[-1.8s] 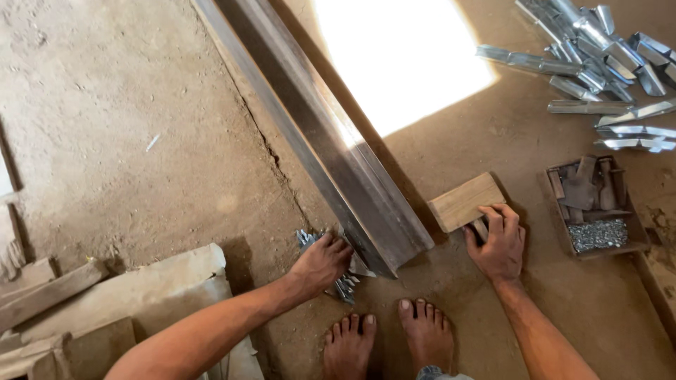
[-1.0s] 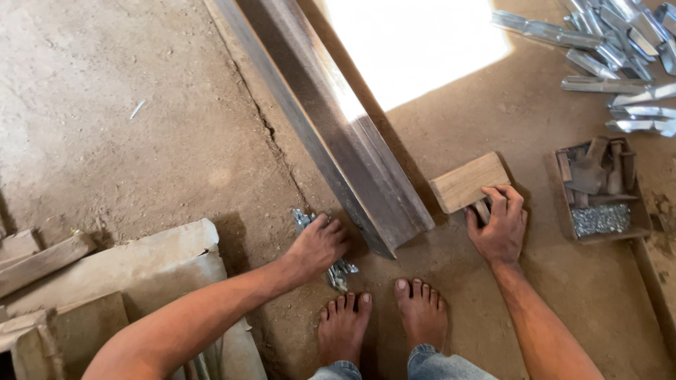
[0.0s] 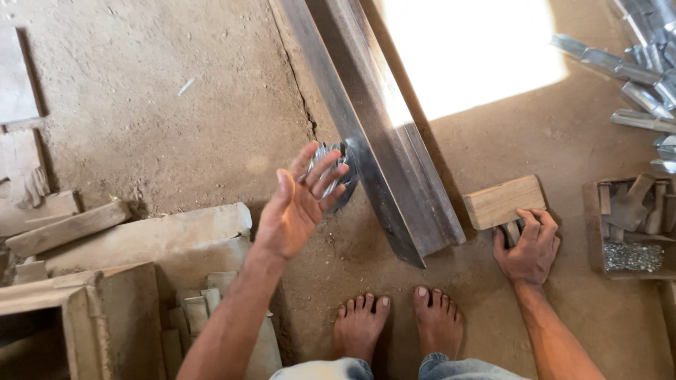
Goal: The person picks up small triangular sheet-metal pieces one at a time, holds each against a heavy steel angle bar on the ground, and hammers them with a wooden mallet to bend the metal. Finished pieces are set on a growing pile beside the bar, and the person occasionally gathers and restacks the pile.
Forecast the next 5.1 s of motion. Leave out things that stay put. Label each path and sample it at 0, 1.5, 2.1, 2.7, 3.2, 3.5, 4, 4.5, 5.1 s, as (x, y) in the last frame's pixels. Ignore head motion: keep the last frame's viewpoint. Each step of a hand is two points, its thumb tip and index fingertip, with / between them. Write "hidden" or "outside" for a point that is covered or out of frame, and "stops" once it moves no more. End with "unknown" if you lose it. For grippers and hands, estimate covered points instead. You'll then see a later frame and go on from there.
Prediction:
wooden mallet: (506, 206) (549, 196) (533, 207) (533, 161) (487, 166) (514, 156) (551, 203) (638, 221) (513, 182)
triangular sheet-metal piece: hidden (412, 161) (391, 193) (403, 186) (403, 183) (404, 186) (406, 188) stops
left hand: (278, 170)/(316, 142) (419, 164)/(412, 156) (391, 194)/(386, 184) (403, 190)/(402, 174) (403, 183)/(400, 177) (403, 186)/(399, 182) (405, 188)/(404, 180) stops
right hand: (492, 221)/(521, 196) (548, 215)/(578, 188) (552, 256)/(567, 250) (518, 250)/(511, 251) (504, 243)/(499, 250) (516, 241)/(508, 245) (510, 256)/(508, 253) (560, 262)/(542, 249) (517, 248)/(510, 257)

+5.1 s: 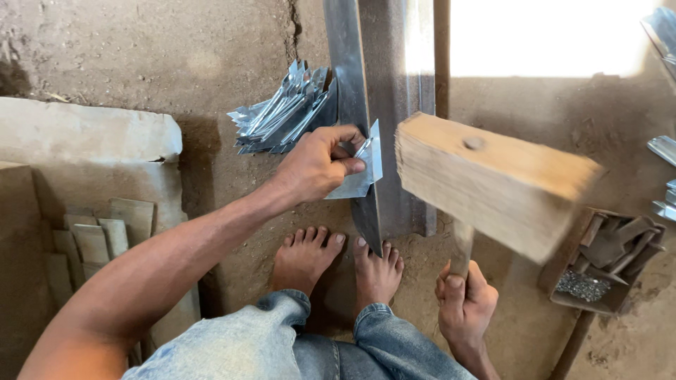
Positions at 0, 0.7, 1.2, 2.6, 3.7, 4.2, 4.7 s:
wooden mallet: (488, 190) (491, 184) (585, 178) (605, 185) (472, 180) (502, 201) (507, 201)
triangular sheet-metal piece: (362, 169) (365, 166) (368, 160) (416, 138) (417, 158) (381, 271) (352, 142)
left hand: (361, 167)/(362, 158) (366, 164)/(356, 155) (372, 163)/(360, 153) (412, 124)/(397, 118) (414, 135)/(413, 134) (372, 248)/(370, 241) (341, 140)/(341, 138)
right hand: (459, 278)/(446, 278) (457, 257)/(446, 263) (466, 248)/(441, 255) (497, 278)/(503, 251) (468, 263)/(496, 243) (414, 279)/(419, 271) (470, 283)/(472, 272)

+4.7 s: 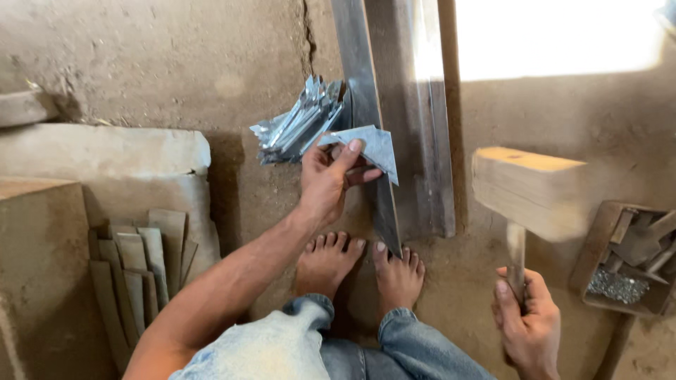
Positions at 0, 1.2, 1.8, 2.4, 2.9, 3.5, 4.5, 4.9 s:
wooden mallet: (528, 197) (536, 184) (664, 241) outside (567, 115) (566, 129) (513, 177) (603, 199)
triangular sheet-metal piece: (368, 146) (374, 144) (377, 145) (388, 147) (388, 139) (452, 142) (435, 151) (506, 202)
left hand: (356, 144)/(356, 143) (364, 131)/(357, 129) (368, 130)/(365, 129) (401, 149)/(381, 115) (408, 141)/(381, 112) (426, 169)/(446, 141) (412, 184)/(425, 159) (445, 207)/(456, 179)
right hand: (496, 284)/(498, 273) (486, 255)/(472, 251) (524, 274)/(493, 268) (614, 337)/(553, 298) (497, 224)/(466, 240) (526, 247)/(533, 222) (493, 255)/(500, 235) (520, 279)/(518, 257)

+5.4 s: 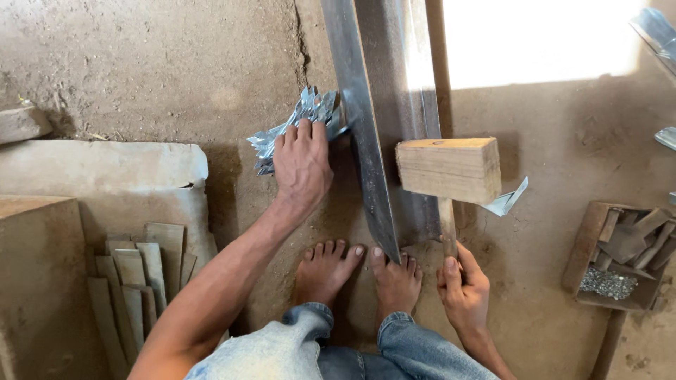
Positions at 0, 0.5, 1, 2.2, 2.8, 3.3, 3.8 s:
wooden mallet: (448, 175) (488, 160) (554, 226) (570, 175) (595, 150) (466, 142) (593, 153)
triangular sheet-metal piece: hidden (371, 181) (374, 177) (380, 176) (384, 171) (385, 170) (430, 149)
left hand: (320, 151)/(320, 133) (372, 184)/(377, 162) (373, 182)/(376, 167) (377, 179)/(374, 168) (390, 176)/(377, 159) (395, 171)/(377, 168) (423, 127)/(420, 123)
right hand: (447, 257)/(444, 236) (472, 267)/(470, 256) (482, 274)/(475, 273) (496, 276)/(478, 273) (509, 256)/(484, 266) (461, 240)/(450, 258) (524, 266)/(522, 242)

